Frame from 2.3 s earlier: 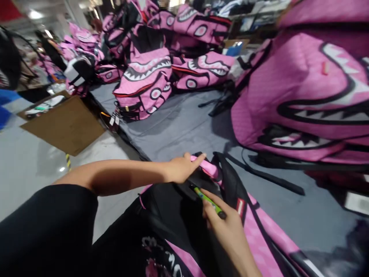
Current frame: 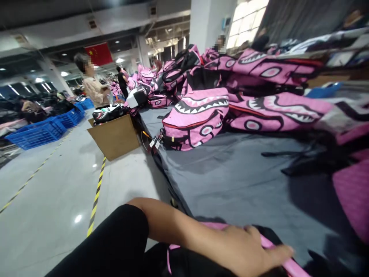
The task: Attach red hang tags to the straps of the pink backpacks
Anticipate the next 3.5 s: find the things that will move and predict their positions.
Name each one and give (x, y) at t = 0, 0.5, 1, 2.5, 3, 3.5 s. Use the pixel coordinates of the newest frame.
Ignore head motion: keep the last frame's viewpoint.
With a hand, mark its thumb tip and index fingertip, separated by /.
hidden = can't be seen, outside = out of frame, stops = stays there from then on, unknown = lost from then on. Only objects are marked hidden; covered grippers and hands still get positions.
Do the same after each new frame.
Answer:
pink and black shark backpack: (231, 258) (251, 256) outside outside outside outside
left hand: (274, 273)/(295, 252) outside/(298, 252) outside/(300, 261) (259, 276)/(300, 256) (260, 274)/(298, 254) (249, 262)/(293, 251)

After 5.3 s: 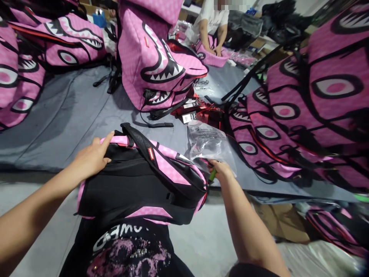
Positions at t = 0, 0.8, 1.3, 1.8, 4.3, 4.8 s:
pink and black shark backpack: (144, 177) (132, 189) (135, 188) (131, 179) (172, 59) (172, 59)
pink and black shark backpack: (16, 73) (16, 73) (16, 73) (16, 73) outside (4, 80)
green pen-shaped tool: (213, 175) (173, 168) (154, 159) (141, 153) hidden hidden
black and pink card tag: hidden (145, 161) (114, 155) hidden hidden hidden
left hand: (110, 156)/(112, 133) (136, 168)/(136, 172) (101, 175)/(85, 158) (105, 176)/(95, 162) outside outside
right hand: (207, 157)/(206, 160) (153, 170)/(155, 163) (124, 153)/(123, 156) (118, 161)/(116, 165) unknown

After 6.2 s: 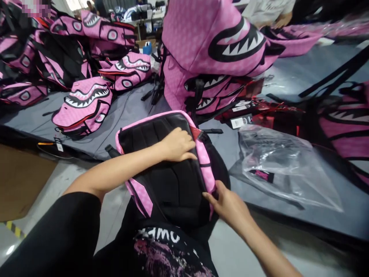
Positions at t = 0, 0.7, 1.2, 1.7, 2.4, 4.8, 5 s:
pink and black shark backpack: (167, 165) (168, 159) (164, 157) (161, 161) (158, 153) (150, 170) (172, 188)
green pen-shaped tool: hidden hidden (210, 171) (216, 159) (213, 161) hidden hidden
left hand: (196, 161)/(187, 150) (187, 142)/(176, 137) (201, 186)/(200, 188) (183, 154)/(183, 140) (183, 153)/(179, 156) (175, 177)/(177, 174) (161, 170)/(156, 167)
right hand: (204, 191)/(210, 192) (202, 177)/(201, 170) (209, 155)/(212, 149) (203, 149)/(203, 151) (196, 153)/(197, 159) unknown

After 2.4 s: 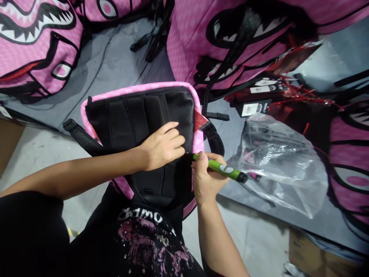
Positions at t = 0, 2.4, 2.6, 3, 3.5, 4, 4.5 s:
pink and black shark backpack: (144, 142) (129, 175) (157, 199) (177, 206) (177, 189) (173, 182) (169, 178)
green pen-shaped tool: (220, 168) hidden hidden (179, 204) (181, 190) (182, 170) (185, 158)
left hand: (180, 147)/(174, 151) (165, 200)/(167, 186) (145, 177)/(139, 168) (149, 155)/(169, 120) (158, 150)/(180, 118) (162, 141)/(178, 116) (157, 137)/(178, 116)

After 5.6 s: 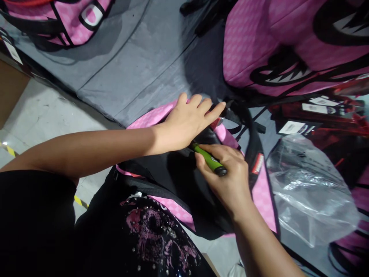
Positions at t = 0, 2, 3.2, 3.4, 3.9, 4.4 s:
pink and black shark backpack: (199, 173) (195, 164) (210, 182) (209, 182) (208, 184) (208, 180)
green pen-shaped tool: (209, 159) (202, 162) (183, 152) stops
left hand: (196, 136)/(225, 105) (172, 134)/(213, 98) (165, 129)/(206, 102) (167, 130)/(208, 102) (164, 129)/(206, 102) (167, 129)/(207, 101)
right hand: (197, 155)/(198, 149) (193, 163)/(192, 157) (175, 149)/(175, 143) stops

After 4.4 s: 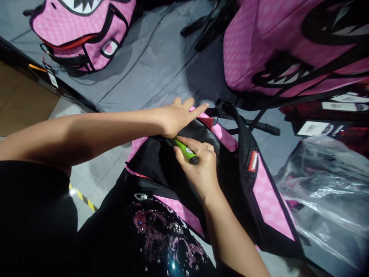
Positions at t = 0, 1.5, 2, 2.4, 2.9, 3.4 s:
pink and black shark backpack: (213, 181) (196, 182) (198, 190) (206, 208) (206, 208) (190, 193)
green pen-shaped tool: (185, 150) (305, 212) (332, 236) outside (268, 202) (209, 181)
black and pink card tag: hidden hidden hidden (228, 197) (211, 173) (190, 171)
left hand: (171, 132)/(206, 106) (172, 129)/(205, 104) (188, 132)/(212, 102) (236, 199)/(224, 196) (205, 173)/(200, 175) (183, 162)/(187, 154)
right hand: (177, 149)/(175, 142) (308, 211)/(299, 206) (350, 246)/(332, 234) (248, 232)/(250, 219) (229, 182)/(229, 170) (228, 181)/(201, 168)

